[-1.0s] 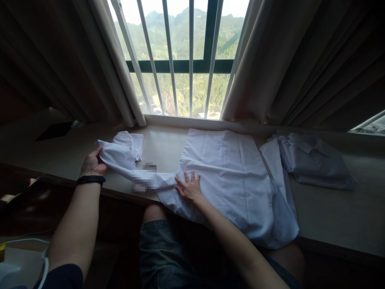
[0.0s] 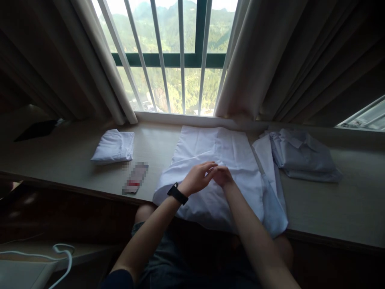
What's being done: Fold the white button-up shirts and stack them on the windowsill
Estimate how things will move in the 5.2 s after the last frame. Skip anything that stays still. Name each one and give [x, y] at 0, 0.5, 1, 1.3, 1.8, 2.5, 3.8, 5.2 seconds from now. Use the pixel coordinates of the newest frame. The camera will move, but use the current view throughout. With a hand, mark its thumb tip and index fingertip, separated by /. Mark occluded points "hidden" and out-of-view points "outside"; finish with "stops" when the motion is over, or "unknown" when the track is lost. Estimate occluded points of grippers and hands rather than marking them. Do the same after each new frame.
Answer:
white long-sleeved button-up shirt: [214, 177] [211, 177] [207, 176] [208, 177] [206, 175] [205, 174] [209, 178] [206, 179]
left hand: [216, 171]/[220, 165] [166, 199]/[171, 187] [169, 208]/[170, 196] [172, 180]/[165, 173] [173, 175]/[165, 164] [165, 174]/[158, 169] [167, 175]/[164, 171] [168, 176]/[164, 169]
right hand: [210, 166]/[206, 163] [233, 153]/[226, 152] [223, 136]/[220, 132] [232, 149]/[229, 148] [228, 135]/[228, 133] [213, 135]/[213, 133] [265, 180]/[277, 176] unknown

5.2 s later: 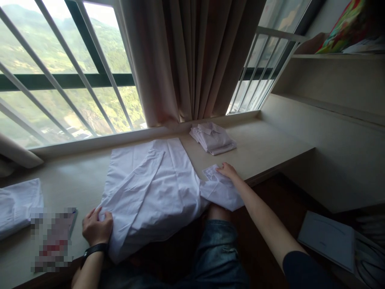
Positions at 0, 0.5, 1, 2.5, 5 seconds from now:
white long-sleeved button-up shirt: [155, 191] [154, 191] [153, 190] [147, 199] [152, 194]
left hand: [107, 211]/[101, 206] [106, 212]/[101, 207] [107, 212]/[103, 208] [221, 207]/[204, 183] [117, 147]/[118, 147]

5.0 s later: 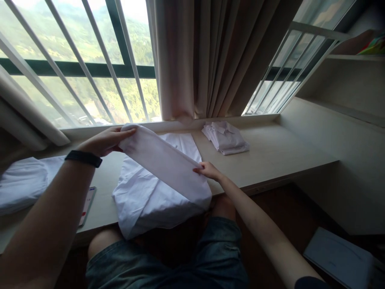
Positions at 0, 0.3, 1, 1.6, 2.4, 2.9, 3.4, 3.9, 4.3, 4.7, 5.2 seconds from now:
white long-sleeved button-up shirt: [165, 181] [165, 181] [166, 179] [167, 176] [166, 175] [167, 177] [164, 180] [164, 181] [165, 187] [163, 192] [164, 191]
right hand: [194, 172]/[198, 174] [197, 169]/[201, 171] [202, 172]/[204, 173] [199, 171]/[200, 168] [201, 170]/[202, 168] [200, 170]/[202, 169] [201, 171]/[202, 170] [203, 204]/[210, 199] [196, 212]/[200, 209] [203, 214]/[203, 218] [202, 215]/[205, 218]

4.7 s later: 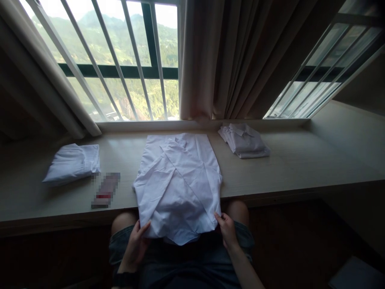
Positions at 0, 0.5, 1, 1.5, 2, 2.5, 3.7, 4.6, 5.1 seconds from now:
white long-sleeved button-up shirt: [178, 185] [179, 185] [179, 179] [177, 176] [176, 172] [173, 172] [175, 171] [177, 174] [177, 175]
left hand: [152, 222]/[151, 215] [151, 224]/[151, 220] [146, 204]/[139, 195] [143, 180]/[140, 175] [140, 180]/[138, 175] [138, 179]/[136, 175] [138, 177]/[135, 177] [142, 179]/[138, 175] [190, 186]/[186, 182]
right hand: [215, 212]/[214, 216] [213, 212]/[216, 216] [220, 198]/[227, 193] [184, 145]/[184, 143] [174, 142]/[177, 139] [168, 135]/[168, 135] [178, 135]/[179, 128] [212, 175]/[214, 173] [213, 177]/[213, 178]

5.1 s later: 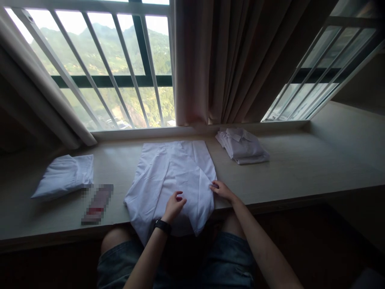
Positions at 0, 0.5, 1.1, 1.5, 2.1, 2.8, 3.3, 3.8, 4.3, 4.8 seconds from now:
left hand: [185, 199]/[182, 194] [180, 168]/[178, 167] [176, 172]/[175, 171] [183, 182]/[183, 180] [181, 169]/[182, 166] [180, 164]/[180, 158] [180, 160]/[180, 154] [186, 161]/[187, 154] [193, 179]/[194, 171] unknown
right hand: [209, 187]/[210, 188] [208, 189]/[211, 188] [212, 189]/[216, 185] [209, 209]/[210, 216] [215, 189]/[219, 185] [209, 186]/[213, 186] [206, 183]/[209, 185] [206, 173]/[213, 170] [206, 174]/[212, 171] [205, 176]/[211, 170]

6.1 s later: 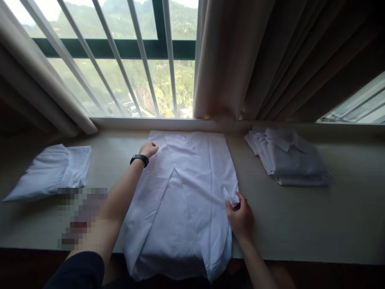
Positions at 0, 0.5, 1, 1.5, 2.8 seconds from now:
white long-sleeved button-up shirt: [183, 199] [183, 203] [179, 200] [171, 202] [168, 203]
left hand: [159, 149]/[157, 148] [146, 179]/[141, 171] [208, 211]/[208, 194] [202, 208]/[205, 198] [200, 204]/[203, 203]
right hand: [229, 200]/[236, 193] [226, 202]/[237, 194] [230, 201]/[239, 189] [201, 197]/[199, 183] [208, 277]/[210, 282]

